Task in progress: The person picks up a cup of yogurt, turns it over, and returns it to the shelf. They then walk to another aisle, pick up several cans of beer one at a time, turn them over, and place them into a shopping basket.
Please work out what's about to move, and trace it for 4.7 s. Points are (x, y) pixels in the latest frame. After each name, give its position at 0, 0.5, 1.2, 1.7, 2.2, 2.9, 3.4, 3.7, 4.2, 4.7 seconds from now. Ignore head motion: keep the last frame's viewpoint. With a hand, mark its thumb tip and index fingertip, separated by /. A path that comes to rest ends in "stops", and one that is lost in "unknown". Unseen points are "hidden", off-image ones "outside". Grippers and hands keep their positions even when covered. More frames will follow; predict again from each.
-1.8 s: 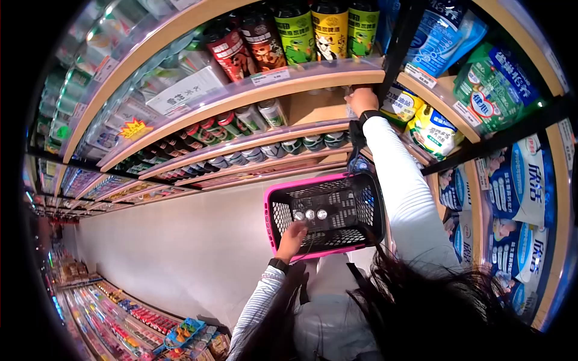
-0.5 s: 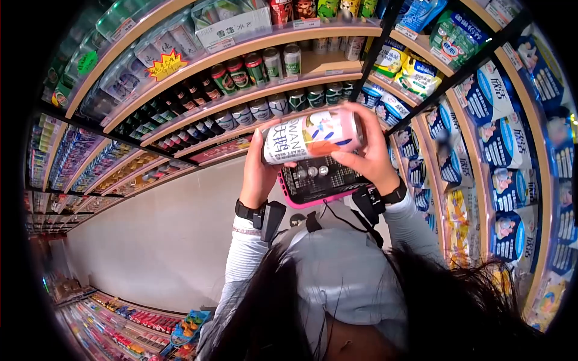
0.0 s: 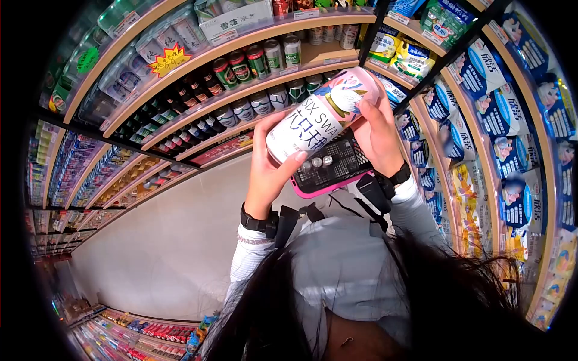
pink and white Six Swan beer can: (323, 116) (309, 131) (310, 159) (311, 161) (313, 167) (316, 163) (313, 158) (334, 157) (365, 154) (407, 102)
left hand: (304, 154)/(282, 115) (325, 187)/(293, 130) (312, 188)/(273, 146) (310, 182)/(265, 147) (312, 182)/(264, 147) (316, 180)/(272, 141) (318, 183)/(282, 140) (332, 211)/(315, 144) (339, 190)/(365, 150) (370, 111)/(420, 125)
right hand: (364, 101)/(363, 72) (330, 113)/(329, 69) (311, 227)/(301, 108) (301, 228)/(298, 112) (300, 230)/(296, 115) (303, 221)/(302, 120) (307, 218)/(309, 116) (343, 191)/(332, 104) (413, 132)/(372, 93) (444, 88)/(403, 68)

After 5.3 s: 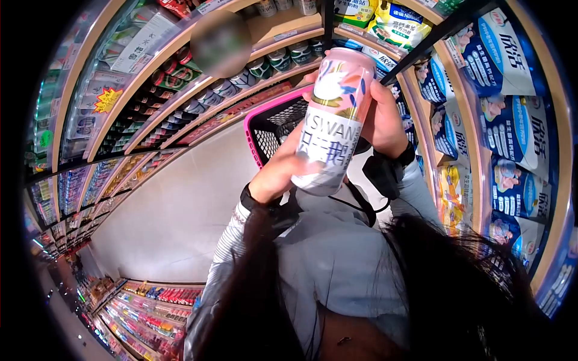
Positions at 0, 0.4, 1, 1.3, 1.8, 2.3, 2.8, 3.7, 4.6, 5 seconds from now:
pink and white Six Swan beer can: (333, 122) (330, 106) (295, 147) (287, 144) (291, 152) stops
pink and white Six Swan beer can: (307, 6) (307, 6) (307, 6) (307, 6) (307, 6) (307, 6) (307, 6) (302, 7) (266, 133) (216, 173)
left hand: (317, 167)/(342, 131) (328, 144)/(311, 101) (295, 159)/(292, 145) (287, 149)/(286, 141) (291, 150)/(292, 149) (288, 150)/(287, 149) (286, 158)/(286, 154) (280, 124)/(282, 121) (237, 140)/(256, 136) (188, 186)/(204, 178)
right hand: (372, 77)/(329, 66) (344, 91)/(331, 72) (291, 146)/(297, 137) (282, 146)/(293, 138) (288, 152)/(296, 151) (286, 149)/(290, 154) (303, 125)/(301, 128) outside (253, 127)/(262, 109) (201, 179)/(203, 156)

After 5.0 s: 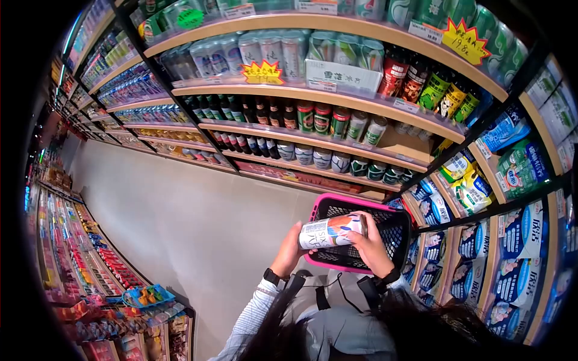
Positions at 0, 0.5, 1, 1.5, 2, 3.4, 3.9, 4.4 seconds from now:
pink and white Six Swan beer can: (332, 232) (321, 215) (304, 230) (310, 255) (306, 265) (318, 269) (326, 285) (368, 261)
left hand: (299, 223)/(316, 228) (238, 235)/(259, 218) (229, 302)/(201, 254) (261, 325)/(212, 285) (245, 338)/(251, 267) (288, 302)/(261, 304) (321, 333)/(308, 284) (378, 278)/(381, 250)
right hand: (350, 233)/(353, 215) (331, 261)/(344, 217) (319, 325)/(348, 230) (319, 353)/(343, 247) (293, 350)/(318, 269) (325, 308)/(320, 275) (311, 316)/(329, 283) (367, 282)/(377, 247)

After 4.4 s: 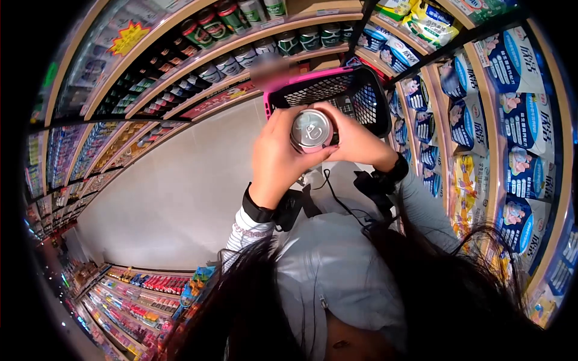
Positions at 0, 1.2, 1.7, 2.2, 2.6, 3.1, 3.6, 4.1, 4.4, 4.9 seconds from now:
pink and white Six Swan beer can: outside outside outside outside outside outside outside outside (320, 2) (327, 18)
left hand: (325, 148)/(306, 110) (321, 126)/(313, 117) (318, 132)/(313, 124) (318, 133)/(313, 126) (315, 125)/(312, 122) (316, 88)/(313, 86) (316, 3)/outside (304, 4)/outside (309, 8)/(303, 0) (291, 33)/(297, 36)
right hand: (320, 157)/(310, 110) (317, 115)/(314, 121) (315, 121)/(313, 124) (314, 121)/(312, 126) (324, 120)/(323, 125) (342, 74)/(342, 70) outside outside outside (339, 23)/(356, 6)

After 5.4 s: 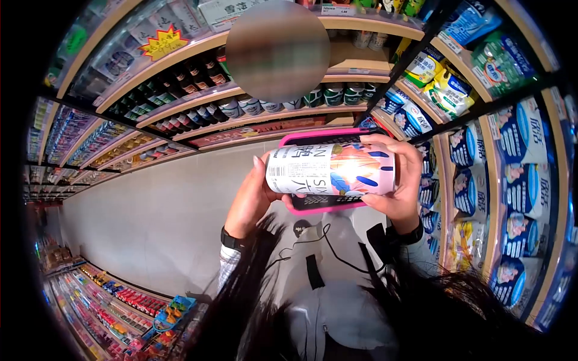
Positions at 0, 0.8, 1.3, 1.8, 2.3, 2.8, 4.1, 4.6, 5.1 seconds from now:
pink and white Six Swan beer can: (331, 169) (331, 261) (331, 296) (337, 296) (319, 327) (308, 312) (371, 167) (352, 182) (335, 179)
left hand: (256, 154)/(291, 149) (299, 317)/(251, 266) (301, 320)/(260, 354) (287, 359)/(258, 285) (309, 318)/(276, 292) (289, 301)/(222, 292) (356, 180)/(355, 159) (348, 184)/(348, 180) (337, 186)/(338, 181)
right hand: (362, 200)/(389, 144) (371, 347)/(450, 236) outside/(389, 311) outside/(368, 310) outside outside (380, 160)/(381, 157) (348, 184)/(352, 178) (334, 183)/(343, 182)

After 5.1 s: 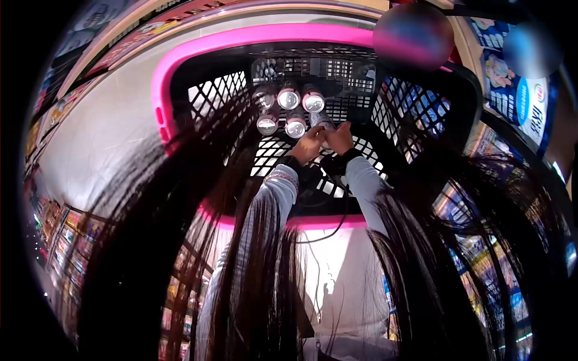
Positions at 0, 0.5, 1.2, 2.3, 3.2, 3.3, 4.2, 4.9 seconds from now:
left hand: (322, 144)/(327, 131) (319, 136)/(312, 119) (278, 171)/(277, 163) unknown
right hand: (319, 131)/(339, 126) (311, 125)/(329, 120) (332, 165)/(337, 158) unknown

